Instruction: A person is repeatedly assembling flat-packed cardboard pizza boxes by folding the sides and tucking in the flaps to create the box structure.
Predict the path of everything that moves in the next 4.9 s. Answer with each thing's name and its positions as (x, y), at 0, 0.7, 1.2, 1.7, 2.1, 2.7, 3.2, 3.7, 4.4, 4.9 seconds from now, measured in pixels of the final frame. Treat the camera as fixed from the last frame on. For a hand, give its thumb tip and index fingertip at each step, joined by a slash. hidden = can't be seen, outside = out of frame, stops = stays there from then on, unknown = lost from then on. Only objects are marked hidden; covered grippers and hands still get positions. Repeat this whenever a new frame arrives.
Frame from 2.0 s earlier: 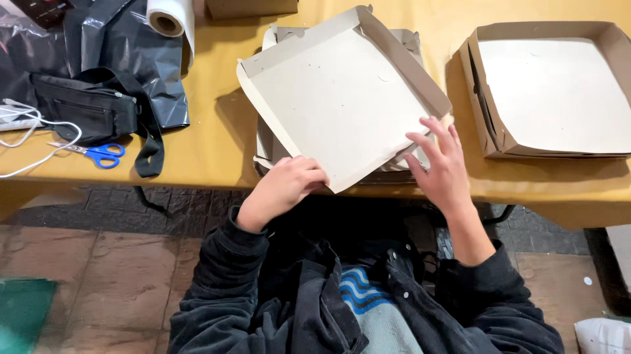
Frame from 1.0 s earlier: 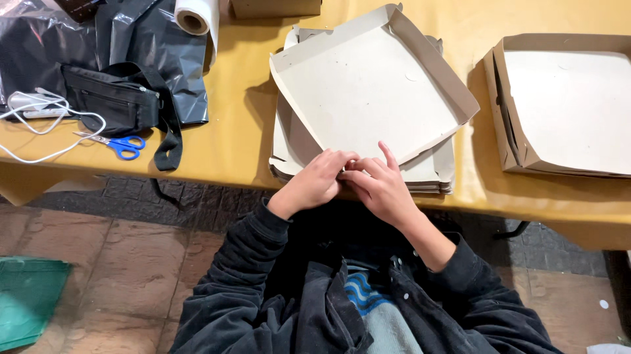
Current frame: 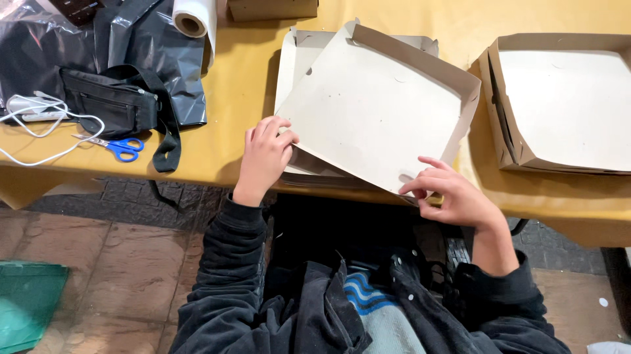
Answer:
cardboard pizza box tray: (380, 112) (373, 110) (374, 111) (389, 119) (394, 115) (382, 123) (368, 114) (376, 117) (389, 113) (389, 115)
left hand: (287, 144)/(293, 146) (341, 204)/(342, 199) (323, 182)/(321, 180) (355, 202)/(360, 193) (350, 200)/(365, 191) (319, 169)/(328, 168) (292, 165)/(301, 161) (309, 189)/(326, 192) (355, 195)/(354, 191) (361, 202)/(362, 193)
right hand: (420, 201)/(404, 194) (473, 151)/(471, 141) (443, 153)/(433, 142) (363, 217)/(357, 205) (359, 202)/(359, 195) (355, 221)/(358, 197) (410, 194)/(413, 187) (456, 172)/(453, 169) (397, 197)/(386, 183) (362, 212)/(358, 203)

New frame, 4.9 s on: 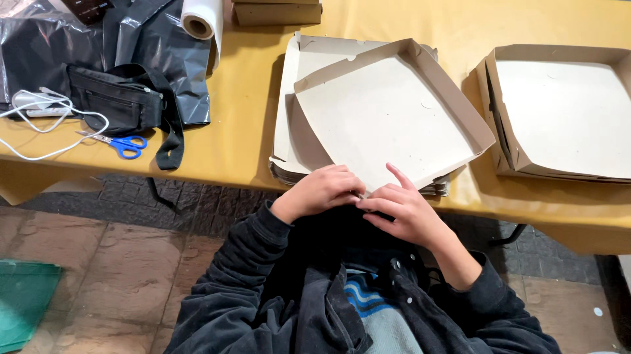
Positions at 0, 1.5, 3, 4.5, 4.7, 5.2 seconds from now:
cardboard pizza box tray: (390, 120) (394, 120) (391, 121) (406, 117) (425, 104) (488, 100)
left hand: (362, 204)/(362, 195) (336, 173)/(340, 173) (355, 203)/(353, 200) (313, 162)/(312, 157) (332, 168)/(330, 161) (413, 173)/(414, 173)
right hand: (362, 214)/(359, 205) (358, 203)/(361, 191) (417, 190)/(411, 177) (475, 191)/(474, 191) (506, 178)/(506, 175) (614, 173)/(604, 168)

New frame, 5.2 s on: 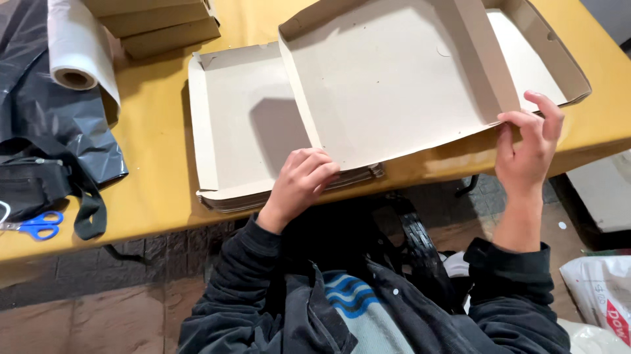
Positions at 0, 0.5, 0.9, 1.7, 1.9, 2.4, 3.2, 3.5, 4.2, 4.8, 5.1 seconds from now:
cardboard pizza box tray: (394, 74) (494, 52) (511, 52) (489, 56) (479, 56) stops
cardboard pizza box tray: (258, 123) (258, 123) (258, 123) (258, 123) (258, 123) (258, 123) (274, 110) stops
left hand: (336, 170)/(335, 170) (435, 119)/(435, 117) (453, 111)/(457, 107) (442, 135)/(452, 109) (416, 141)/(422, 118) (321, 179)/(317, 163) (273, 179)/(274, 179) (270, 171)/(268, 173) (260, 165)/(262, 163) (269, 169)/(269, 168) (268, 176)/(268, 174)
right hand: (512, 118)/(501, 117) (605, 87)/(605, 81) (620, 76)/(619, 66) (585, 90)/(610, 58) (572, 82)/(594, 55) (440, 93)/(443, 77) (367, 141)/(361, 127) (377, 144)/(364, 136) (373, 139)/(370, 135) (357, 148)/(353, 134) (361, 148)/(357, 137)

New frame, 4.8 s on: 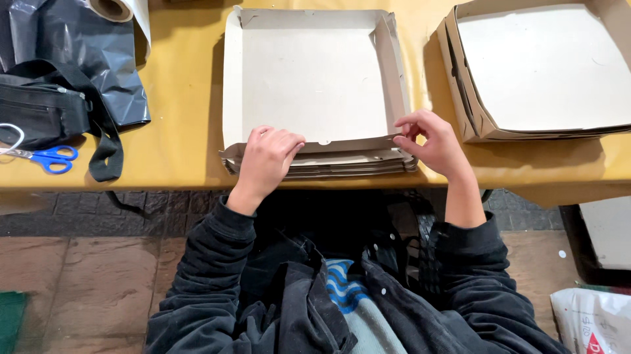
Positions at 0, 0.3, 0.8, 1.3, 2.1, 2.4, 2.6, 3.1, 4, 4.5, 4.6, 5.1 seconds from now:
cardboard pizza box tray: (314, 81) (315, 80) (317, 79) (313, 85) (315, 77) (315, 79) (314, 79) (320, 89) (346, 94) (334, 92) stops
left hand: (302, 144)/(302, 143) (300, 151)/(300, 149) (246, 158)/(249, 158) (306, 187)/(309, 187) (317, 167)/(319, 147) (298, 153)/(294, 150) (309, 161)/(304, 157) (282, 150)/(278, 147) (300, 182)/(301, 182) (326, 190)/(337, 182) (326, 189)/(336, 178) (323, 179)/(316, 165)
right hand: (397, 139)/(397, 124) (401, 140)/(400, 128) (407, 136)/(405, 126) (410, 126)/(411, 111) (336, 179)/(331, 174) (337, 179)/(333, 174) (339, 180)/(337, 175) (342, 190)/(340, 171) (431, 146)/(427, 135) (358, 175)/(355, 147) (346, 190)/(342, 167) (333, 192)/(327, 186)

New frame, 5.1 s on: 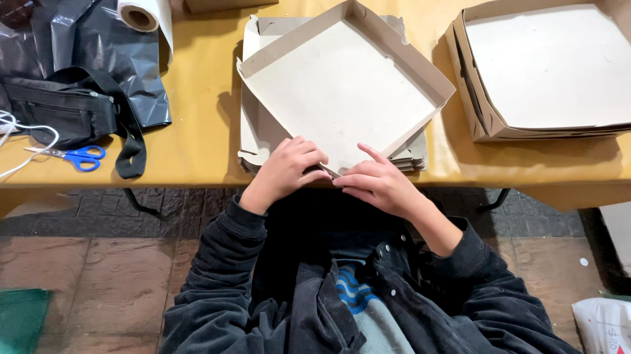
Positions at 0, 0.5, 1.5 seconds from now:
cardboard pizza box tray: (344, 90) (345, 91) (357, 93)
left hand: (331, 176)/(325, 163) (333, 181)/(328, 173) (282, 164)/(284, 163)
right hand: (341, 189)/(336, 182) (338, 184)/(337, 178) (428, 159)/(428, 153)

